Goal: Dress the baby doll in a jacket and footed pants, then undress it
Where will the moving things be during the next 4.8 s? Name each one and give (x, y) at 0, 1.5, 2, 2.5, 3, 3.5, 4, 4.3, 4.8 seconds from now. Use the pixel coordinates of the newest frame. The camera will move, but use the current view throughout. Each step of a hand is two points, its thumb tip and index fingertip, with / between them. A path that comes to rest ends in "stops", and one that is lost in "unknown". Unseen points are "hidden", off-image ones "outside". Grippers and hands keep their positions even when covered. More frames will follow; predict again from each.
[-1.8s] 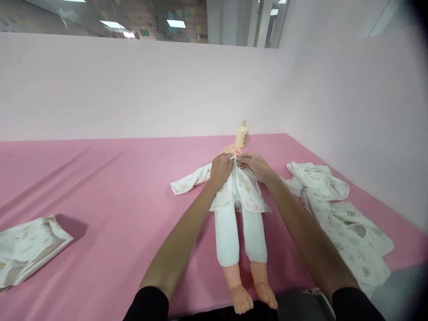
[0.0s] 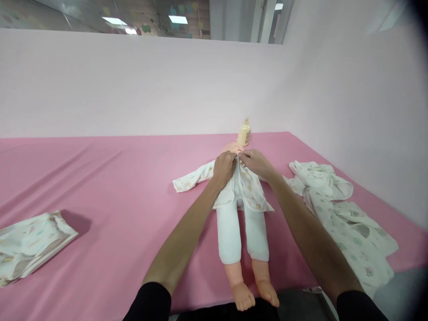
right hand: (240, 158)/(247, 164) (239, 153)/(238, 154) (239, 154)/(236, 155) (238, 163)/(237, 162) (245, 159)/(248, 160) (241, 159)/(245, 162) stops

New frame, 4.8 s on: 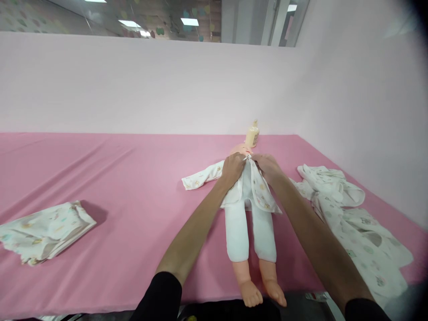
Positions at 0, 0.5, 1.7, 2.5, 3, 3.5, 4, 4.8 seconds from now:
right hand: (250, 159)/(252, 161) (247, 155)/(248, 160) (245, 156)/(243, 158) (244, 162)/(254, 166) unknown

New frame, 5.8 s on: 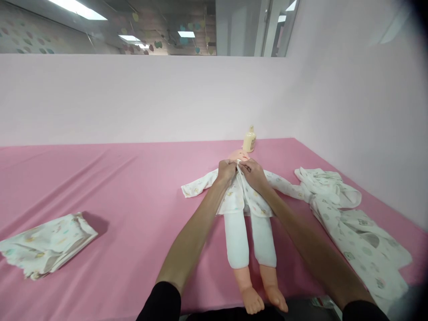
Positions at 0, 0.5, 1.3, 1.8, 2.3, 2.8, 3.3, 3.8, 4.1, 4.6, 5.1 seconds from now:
left hand: (240, 165)/(238, 167) (237, 169)/(236, 169) (238, 165)/(234, 169) (238, 165)/(234, 168) (240, 164)/(239, 167) (240, 164)/(239, 160) (239, 174)/(238, 167) (237, 177)/(237, 177) (236, 170)/(234, 169) (236, 167)/(237, 166) (232, 164)/(231, 170)
right hand: (241, 165)/(238, 167) (241, 168)/(238, 171) (243, 168)/(237, 168) (243, 169)/(238, 164) (243, 170)/(237, 163) (244, 169)/(239, 162) (240, 179)/(243, 167) (249, 179)/(249, 177) (253, 176)/(257, 175) (251, 171)/(255, 172) (255, 172)/(258, 173)

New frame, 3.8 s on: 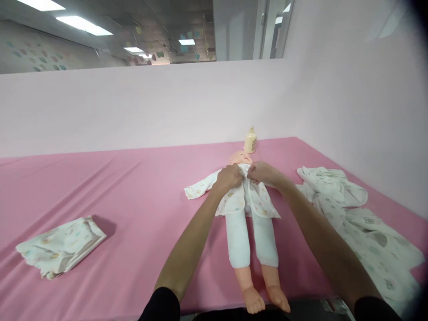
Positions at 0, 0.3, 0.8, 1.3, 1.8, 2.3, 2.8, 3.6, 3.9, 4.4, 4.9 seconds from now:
left hand: (238, 178)/(237, 178) (237, 171)/(235, 171) (236, 169)/(237, 167) (232, 166)/(232, 171) (244, 169)/(245, 173) (243, 169)/(245, 171) (243, 170)/(245, 172) (240, 169)/(241, 169) (239, 166)/(241, 167) (245, 166)/(241, 171) (240, 169)/(239, 171)
right hand: (250, 180)/(250, 177) (253, 176)/(257, 175) (251, 172)/(255, 173) (255, 173)/(258, 173) (252, 169)/(255, 170) (250, 170)/(250, 174) (250, 169)/(250, 174) (242, 164)/(239, 168) (241, 166)/(238, 168) stops

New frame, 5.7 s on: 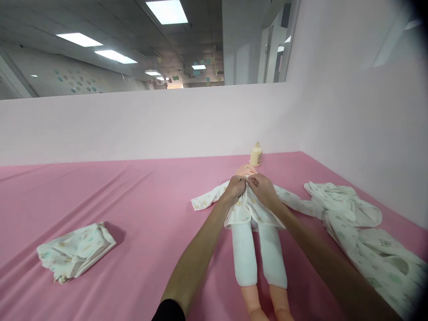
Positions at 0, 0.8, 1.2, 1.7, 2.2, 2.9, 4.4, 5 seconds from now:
right hand: (247, 179)/(247, 181) (249, 180)/(248, 180) (250, 179)/(250, 181) (252, 181)/(253, 185) (252, 180)/(255, 184) (249, 182)/(251, 181) (247, 192)/(252, 182) (256, 186)/(254, 179)

